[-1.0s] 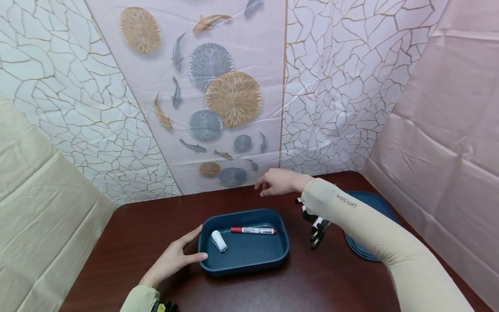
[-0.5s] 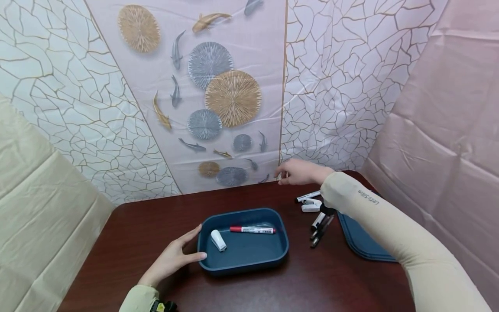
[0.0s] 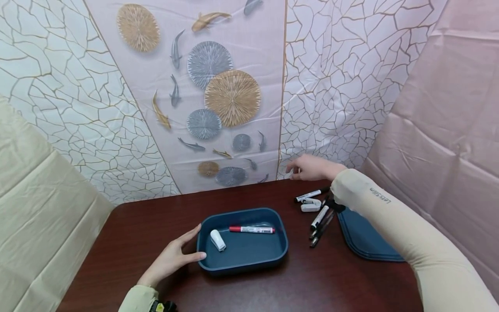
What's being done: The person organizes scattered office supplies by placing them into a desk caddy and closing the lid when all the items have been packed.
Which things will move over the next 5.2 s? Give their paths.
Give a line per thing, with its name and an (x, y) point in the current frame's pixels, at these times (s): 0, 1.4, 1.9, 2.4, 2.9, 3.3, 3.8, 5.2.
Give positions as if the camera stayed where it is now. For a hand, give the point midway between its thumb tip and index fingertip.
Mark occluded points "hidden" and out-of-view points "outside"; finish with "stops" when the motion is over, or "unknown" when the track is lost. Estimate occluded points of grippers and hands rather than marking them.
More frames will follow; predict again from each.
right hand: (292, 176) (313, 187) (315, 189) (315, 190) (315, 193) stops

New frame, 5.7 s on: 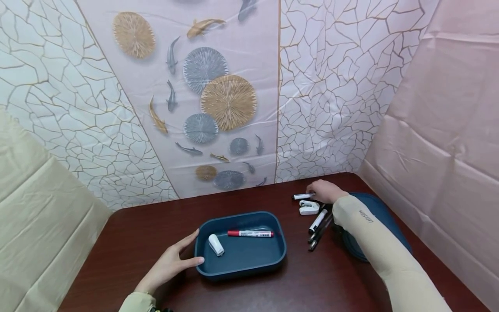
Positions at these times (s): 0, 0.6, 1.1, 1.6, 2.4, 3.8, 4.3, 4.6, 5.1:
white marker with black cap: (308, 196) (309, 186) (315, 179) (317, 165) (324, 139) (296, 151) (283, 160) (280, 163) (275, 169)
right hand: (313, 196) (314, 188) (320, 180) (323, 166) (331, 141) (302, 153) (290, 161) (287, 166) (282, 170)

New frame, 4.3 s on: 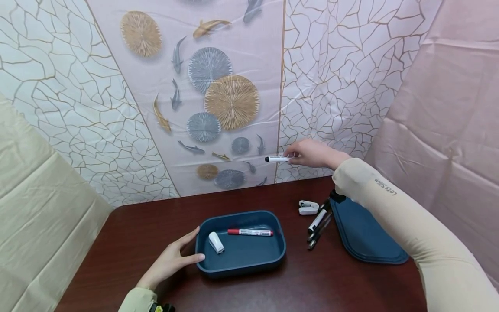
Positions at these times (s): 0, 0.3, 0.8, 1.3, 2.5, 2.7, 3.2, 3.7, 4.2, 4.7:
white marker with black cap: (285, 159) (281, 163) (277, 168) (268, 173) (237, 200) (238, 205) (239, 218) (239, 221) (238, 227) (237, 234)
right hand: (291, 161) (288, 165) (283, 170) (275, 174) (244, 201) (245, 206) (246, 218) (245, 223) (245, 229) (243, 235)

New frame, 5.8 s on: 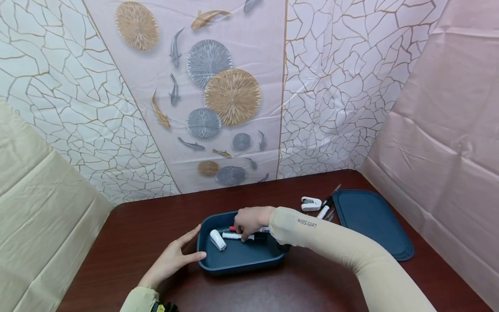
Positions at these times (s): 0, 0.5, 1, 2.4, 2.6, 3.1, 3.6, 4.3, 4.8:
right hand: (246, 238) (245, 239) (244, 238) (242, 220) (245, 216) (257, 207) (274, 199) (305, 193) (318, 199)

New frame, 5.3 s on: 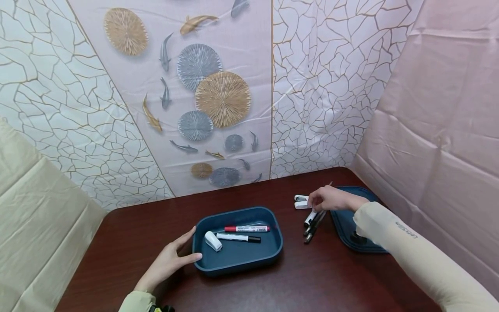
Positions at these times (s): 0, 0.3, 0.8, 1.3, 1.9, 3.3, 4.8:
black pen: (315, 227) (315, 227) (315, 227) (316, 227) (317, 226) (310, 227) (303, 191)
right hand: (315, 208) (317, 213) (320, 219) (322, 222) (320, 225) (314, 227) (310, 192)

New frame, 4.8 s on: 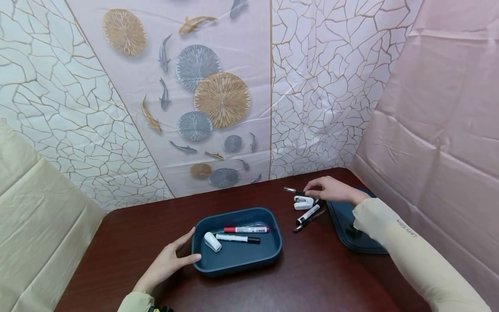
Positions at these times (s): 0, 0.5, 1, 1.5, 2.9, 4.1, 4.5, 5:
black pen: (301, 192) (300, 169) (291, 169) (268, 170) (219, 193) (222, 231) (221, 236) (218, 243)
right hand: (309, 193) (308, 170) (299, 170) (276, 170) (230, 194) (228, 223) (227, 229) (224, 235)

